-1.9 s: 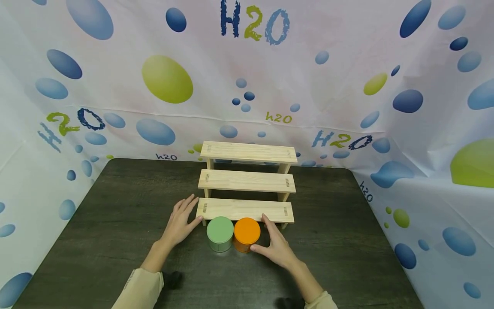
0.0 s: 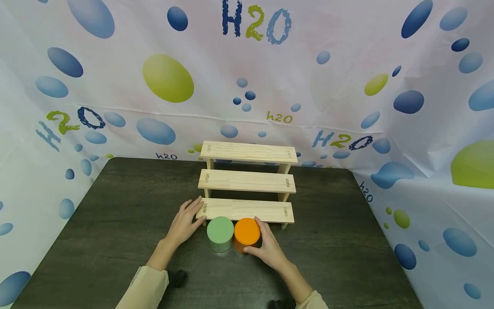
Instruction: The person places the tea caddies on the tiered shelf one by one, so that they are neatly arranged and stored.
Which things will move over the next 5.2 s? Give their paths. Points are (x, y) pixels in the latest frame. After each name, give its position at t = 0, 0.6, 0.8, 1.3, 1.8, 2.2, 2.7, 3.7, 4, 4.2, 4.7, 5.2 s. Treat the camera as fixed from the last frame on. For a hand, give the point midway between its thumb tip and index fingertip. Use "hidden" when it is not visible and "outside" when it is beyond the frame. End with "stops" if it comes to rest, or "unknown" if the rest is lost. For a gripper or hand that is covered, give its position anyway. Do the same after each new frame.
orange tea caddy: (247, 234) (247, 234) (247, 234) (248, 235) (248, 235) (249, 234) (251, 233) (250, 225) (250, 223) (251, 221) stops
right hand: (248, 233) (247, 234) (247, 234) (247, 234) (248, 235) (250, 233) (252, 232) (251, 224) (252, 221) (252, 219) (251, 218) (252, 215)

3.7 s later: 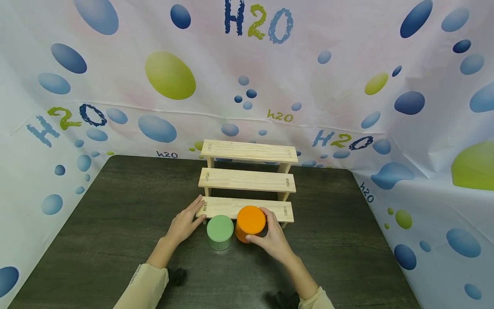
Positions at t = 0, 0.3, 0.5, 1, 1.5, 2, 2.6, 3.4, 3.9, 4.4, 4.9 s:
orange tea caddy: (250, 224) (250, 221) (251, 220) (250, 218) (249, 216) (249, 214) (249, 210) (251, 207) (253, 205) stops
right hand: (251, 222) (252, 219) (251, 218) (251, 216) (252, 214) (251, 212) (252, 209) (254, 206) (256, 204) stops

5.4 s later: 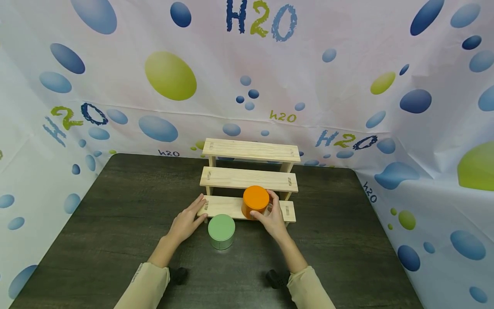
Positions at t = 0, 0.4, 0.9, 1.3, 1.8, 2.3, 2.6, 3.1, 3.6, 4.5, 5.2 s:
right hand: (259, 201) (258, 201) (260, 202) (262, 204) (265, 210) (263, 216) (261, 222) (254, 228) (244, 234) (232, 233) (226, 232)

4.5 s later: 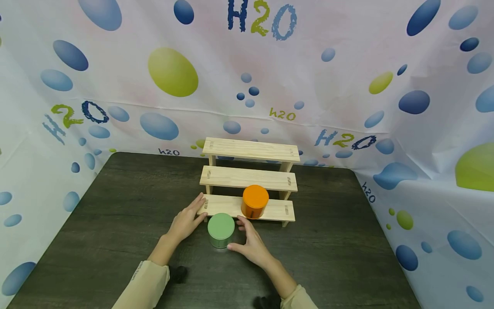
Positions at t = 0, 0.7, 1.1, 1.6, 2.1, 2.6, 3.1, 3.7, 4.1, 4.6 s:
right hand: (231, 231) (226, 230) (225, 230) (224, 229) (223, 229) (222, 230) (222, 229) (221, 229) (221, 227) (222, 224)

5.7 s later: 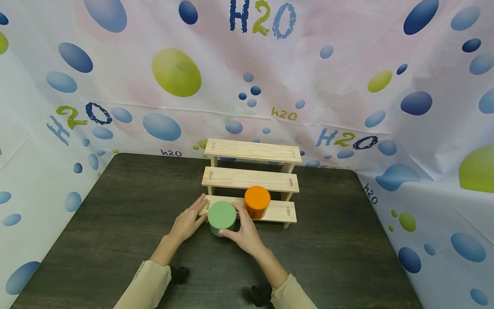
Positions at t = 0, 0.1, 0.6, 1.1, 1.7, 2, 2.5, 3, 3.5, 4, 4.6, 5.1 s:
green tea caddy: (222, 219) (221, 218) (222, 214) (222, 212) (222, 210) (222, 208) (221, 207) (222, 205) (222, 205) (222, 205) (222, 203) (222, 200)
right hand: (224, 217) (224, 217) (224, 212) (226, 210) (226, 209) (226, 208) (226, 207) (226, 206) (226, 207) (226, 208) (226, 205) (227, 202)

